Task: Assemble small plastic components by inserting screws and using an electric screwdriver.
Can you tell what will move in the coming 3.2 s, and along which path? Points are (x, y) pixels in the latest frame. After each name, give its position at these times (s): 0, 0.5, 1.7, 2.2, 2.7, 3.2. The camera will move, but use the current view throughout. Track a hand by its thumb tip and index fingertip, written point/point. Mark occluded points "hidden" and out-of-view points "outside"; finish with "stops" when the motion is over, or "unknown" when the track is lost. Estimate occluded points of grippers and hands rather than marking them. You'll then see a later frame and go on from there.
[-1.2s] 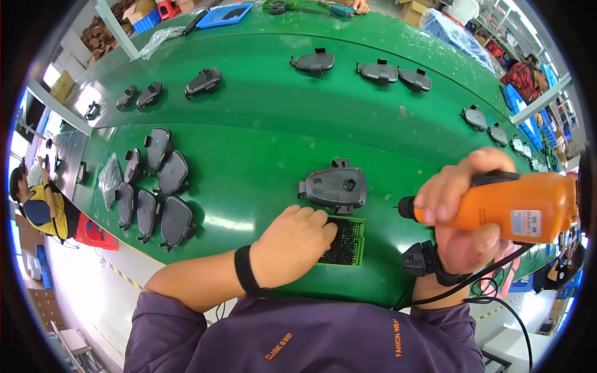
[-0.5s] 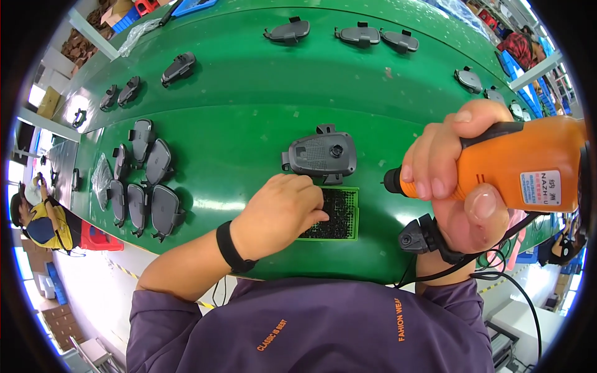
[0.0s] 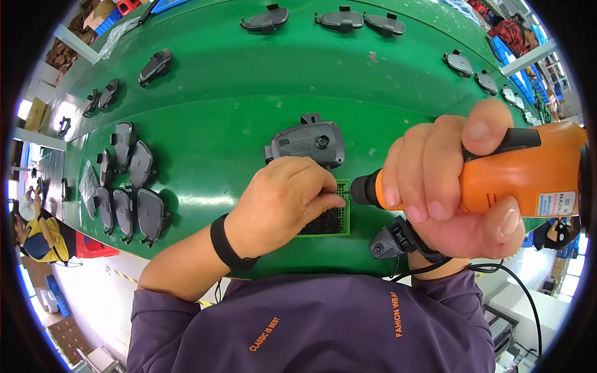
orange electric screwdriver: (485, 177) (472, 179) (446, 78) (420, 69) (401, 57) (409, 54)
small black screw: (343, 195) (348, 197) (340, 109) (327, 113) hidden hidden
left hand: (335, 201)/(327, 190) (346, 212)/(337, 196) (300, 173)/(305, 142) stops
right hand: (510, 216)/(463, 107) (511, 246)/(489, 141) (453, 81)/(413, 31) (381, 67)/(373, 47) (341, 74)/(350, 61) (363, 69)/(379, 26)

